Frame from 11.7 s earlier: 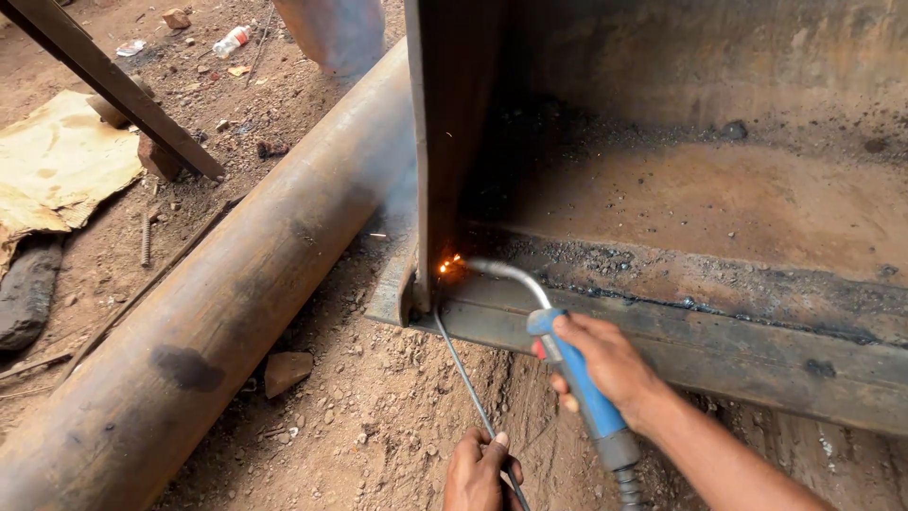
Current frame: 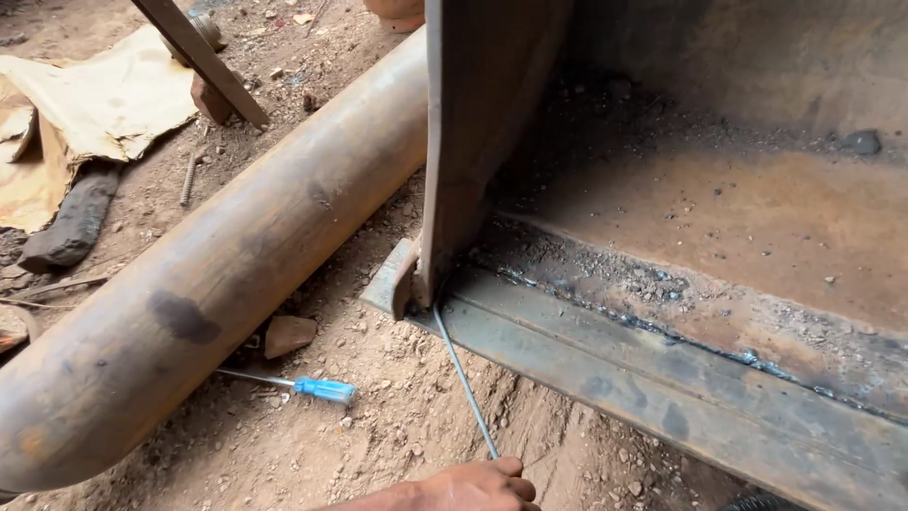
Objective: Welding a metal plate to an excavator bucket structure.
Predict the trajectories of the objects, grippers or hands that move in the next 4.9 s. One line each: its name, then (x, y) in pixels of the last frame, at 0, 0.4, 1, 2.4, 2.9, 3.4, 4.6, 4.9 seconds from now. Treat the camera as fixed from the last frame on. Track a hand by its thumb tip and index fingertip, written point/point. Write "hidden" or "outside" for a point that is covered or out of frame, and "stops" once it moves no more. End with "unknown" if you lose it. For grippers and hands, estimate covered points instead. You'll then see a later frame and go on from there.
blue welding torch: hidden hidden outside (552, 419) (547, 423) (555, 418) (661, 421) (777, 246)
thin metal rod: (485, 433) (496, 445) (501, 445) (512, 451) (517, 451) (520, 453) (493, 494) (493, 494)
left hand: outside outside outside outside outside outside outside/(406, 483) unknown

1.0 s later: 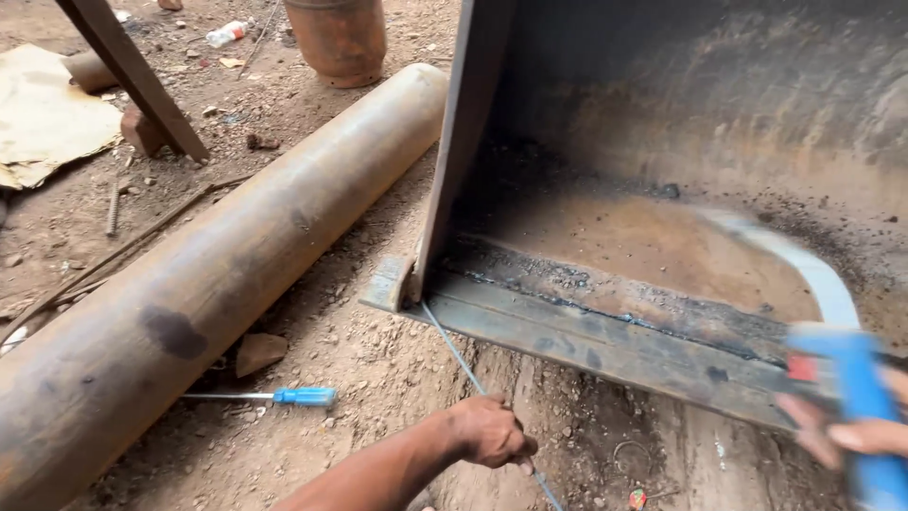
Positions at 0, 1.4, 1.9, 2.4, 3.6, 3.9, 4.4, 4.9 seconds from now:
blue welding torch: (848, 372) (537, 346) (534, 348) (537, 345) (602, 328) (643, 239) (635, 325) (561, 339)
thin metal rod: (482, 395) (492, 396) (495, 397) (496, 400) (485, 424) stops
left hand: (531, 468)/(518, 455) (543, 480)/(536, 468) (546, 481)/(539, 470) (544, 483)/(527, 469) (418, 452)/(421, 425) unknown
right hand: (834, 400)/(825, 380) (529, 327)/(521, 320) (527, 327)/(516, 323) (532, 329)/(518, 323) (596, 310)/(578, 310) (636, 319)/(617, 320) (640, 322)/(622, 319) (565, 315)/(544, 318)

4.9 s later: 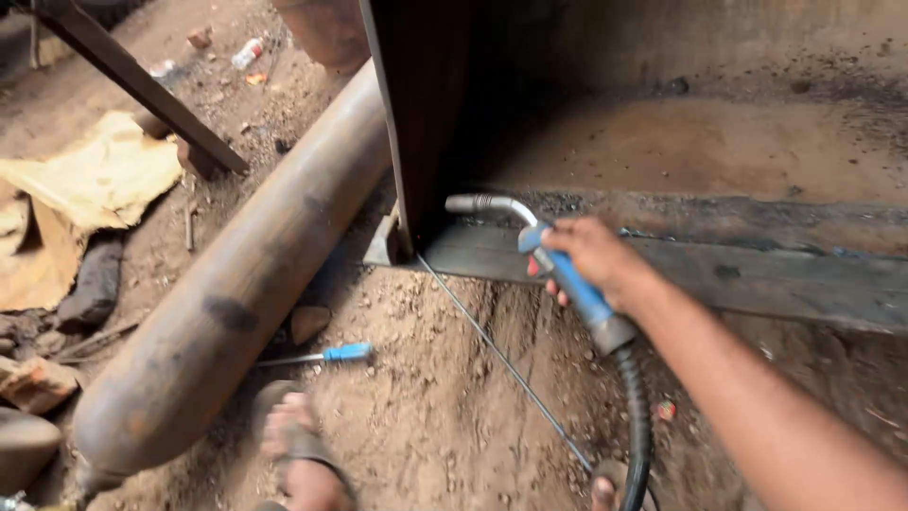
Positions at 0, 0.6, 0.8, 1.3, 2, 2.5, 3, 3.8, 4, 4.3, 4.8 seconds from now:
blue welding torch: (550, 258) (538, 259) (536, 264) (536, 265) (559, 288) (558, 289) (556, 288) (545, 279) (545, 279) (541, 281) (538, 259)
red handheld welding shield: hidden (280, 232) (284, 236) (322, 242) (392, 278) (391, 277) (390, 278) (392, 275) (391, 277) (386, 276) (280, 218)
left hand: (98, 452)/(112, 453) (299, 281)/(294, 295) (304, 273)/(304, 290) (326, 277)/(316, 290) (374, 313)/(366, 305) (376, 310)/(366, 306) (375, 311)/(365, 305) (381, 303)/(371, 298) (380, 304)/(370, 301) (377, 305)/(367, 301) (300, 261)/(292, 265)
right hand: (546, 233)/(531, 241) (525, 242)/(516, 251) (526, 249)/(516, 254) (524, 251)/(515, 253) (530, 258)/(519, 266) (527, 255)/(523, 268) (526, 256)/(517, 258) (519, 255)/(510, 256) (523, 257)/(509, 252) (522, 257)/(509, 256) (524, 246)/(517, 251)

